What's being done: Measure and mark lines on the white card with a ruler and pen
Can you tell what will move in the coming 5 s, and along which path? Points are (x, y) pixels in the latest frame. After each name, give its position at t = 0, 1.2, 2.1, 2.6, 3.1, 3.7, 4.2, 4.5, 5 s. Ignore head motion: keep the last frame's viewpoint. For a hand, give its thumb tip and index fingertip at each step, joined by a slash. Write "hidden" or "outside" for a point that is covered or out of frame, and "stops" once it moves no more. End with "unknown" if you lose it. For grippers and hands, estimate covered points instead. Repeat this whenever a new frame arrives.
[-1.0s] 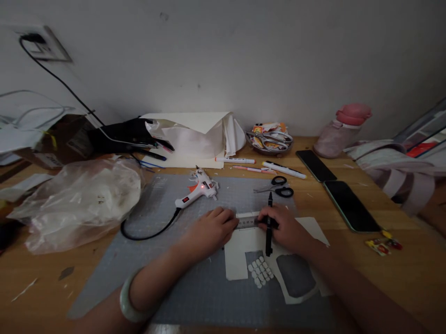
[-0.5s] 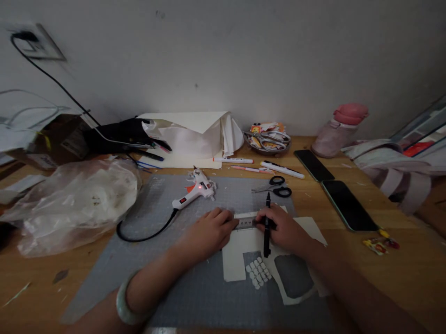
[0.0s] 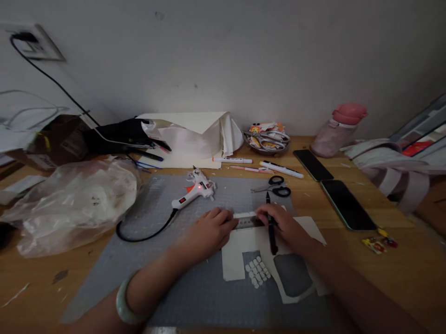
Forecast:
black pen: (271, 225) (266, 213) (265, 215) (269, 212) (275, 209) (277, 208) (277, 207) (277, 207) (281, 205)
left hand: (226, 231)/(237, 223) (234, 241)/(242, 226) stops
right hand: (260, 217)/(255, 217) (256, 216)/(252, 214) (254, 217)/(250, 216) (259, 213)/(256, 215) (264, 209)/(265, 213) (266, 209)/(267, 213) (266, 208)/(267, 212) (267, 208)/(268, 212) (270, 203)/(271, 207)

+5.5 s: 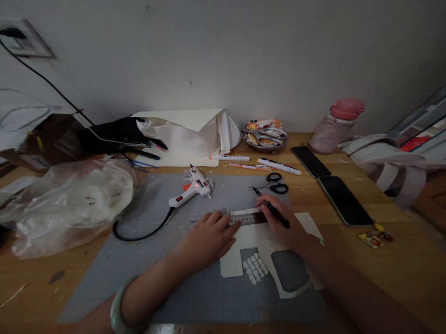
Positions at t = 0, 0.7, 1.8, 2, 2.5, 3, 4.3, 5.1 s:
black pen: (272, 210) (272, 208) (258, 221) (256, 223) (261, 217) (263, 217) (268, 207) (268, 207)
left hand: (232, 238)/(239, 224) (231, 233)/(223, 222) (231, 232)/(225, 224) (231, 231)/(225, 223) (232, 233)/(225, 224) (232, 232)/(226, 224) (226, 230)/(227, 223) (228, 231)/(226, 225)
right hand: (263, 206)/(256, 203) (262, 207)/(257, 201) (256, 228)/(243, 220) (258, 231)/(242, 227) (257, 224)/(246, 218) (259, 221)/(248, 218) (259, 214)/(256, 205) (259, 213)/(255, 204)

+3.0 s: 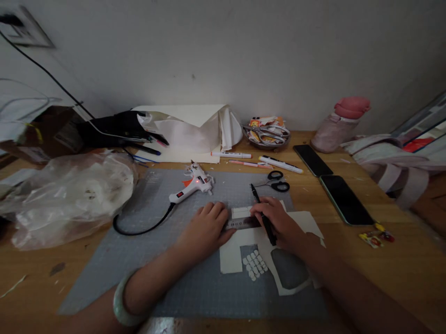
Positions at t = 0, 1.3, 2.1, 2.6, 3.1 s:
black pen: (263, 215) (269, 205) stops
right hand: (259, 218)/(249, 216) (259, 212)/(257, 203) stops

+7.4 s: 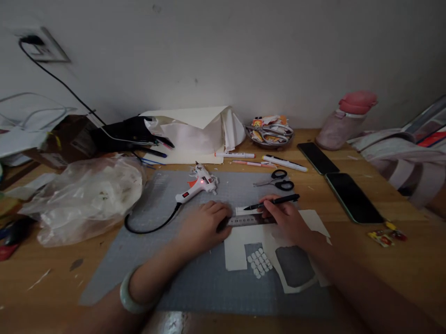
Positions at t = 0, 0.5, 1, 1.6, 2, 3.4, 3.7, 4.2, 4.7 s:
black pen: (272, 202) (272, 203) (269, 206) (266, 208) (266, 209) (281, 198) (283, 199) (279, 200) (279, 200)
left hand: (228, 225)/(231, 220) (228, 226)/(230, 220) (228, 225)/(231, 220) (228, 225)/(230, 220) (230, 225)/(237, 223) (231, 228)/(235, 222) (230, 234)/(231, 226) (231, 231)/(230, 225) (232, 230)/(230, 225)
right hand: (263, 201)/(260, 205) (262, 203)/(259, 206) (261, 205)/(256, 208) (258, 208)/(252, 209) (259, 209)/(252, 210) (271, 195)/(271, 200) (271, 196)/(269, 197) (269, 197)/(266, 200) (268, 197)/(265, 201)

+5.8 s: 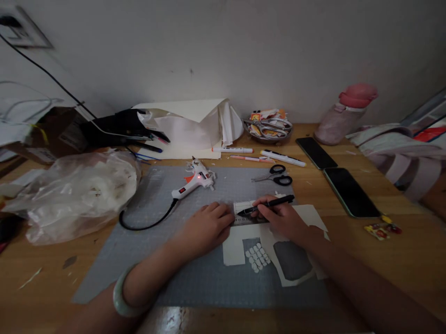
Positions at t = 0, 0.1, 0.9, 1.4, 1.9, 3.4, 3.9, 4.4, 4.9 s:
steel ruler: (238, 220) (238, 220) (241, 219) (241, 219) (244, 223) (242, 222) (245, 225) (242, 233) (242, 236)
black pen: (266, 205) (265, 206) (271, 203) (278, 199) (283, 192) (289, 203) (294, 204) (255, 211) (256, 222)
left hand: (227, 227)/(233, 223) (227, 226)/(233, 223) (228, 228)/(237, 222) (228, 227)/(237, 222) (234, 235)/(237, 230) (225, 230)/(231, 227) (235, 237)/(236, 232) (244, 235)/(240, 209) (239, 233)/(249, 233)
right hand: (256, 206)/(253, 208) (256, 206)/(252, 208) (261, 203)/(259, 208) (269, 201)/(267, 205) (275, 191)/(274, 194) (266, 197)/(262, 196) (275, 189)/(274, 183) (259, 209)/(250, 195) (258, 232)/(245, 229)

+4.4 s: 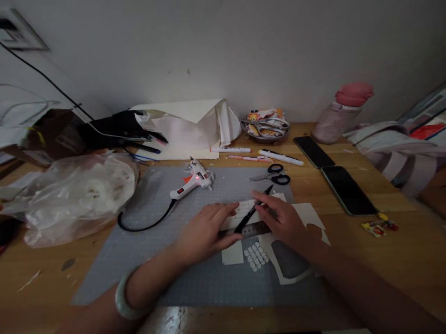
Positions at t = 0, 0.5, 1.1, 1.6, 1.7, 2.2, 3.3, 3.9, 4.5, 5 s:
steel ruler: (240, 232) (231, 235) stops
black pen: (253, 211) (254, 221) (250, 220) (228, 203) (228, 202) (250, 227) (264, 234) (276, 207) (267, 201) (273, 206)
left hand: (243, 235)/(238, 209) (237, 232)/(247, 232) (243, 231)/(248, 240) (231, 212)/(234, 216) (230, 212)/(232, 217) (248, 233)/(242, 243) (251, 253)/(247, 246) (228, 204)/(233, 206) (225, 203)/(228, 202) (224, 200)/(232, 196)
right hand: (257, 208)/(248, 195) (256, 231)/(243, 228) (251, 228)/(239, 223) (253, 220)/(252, 228) (252, 219)/(252, 229) (248, 233)/(255, 239) (260, 233)/(263, 247) (267, 192)/(262, 206) (261, 196)/(257, 186) (264, 202)/(264, 196)

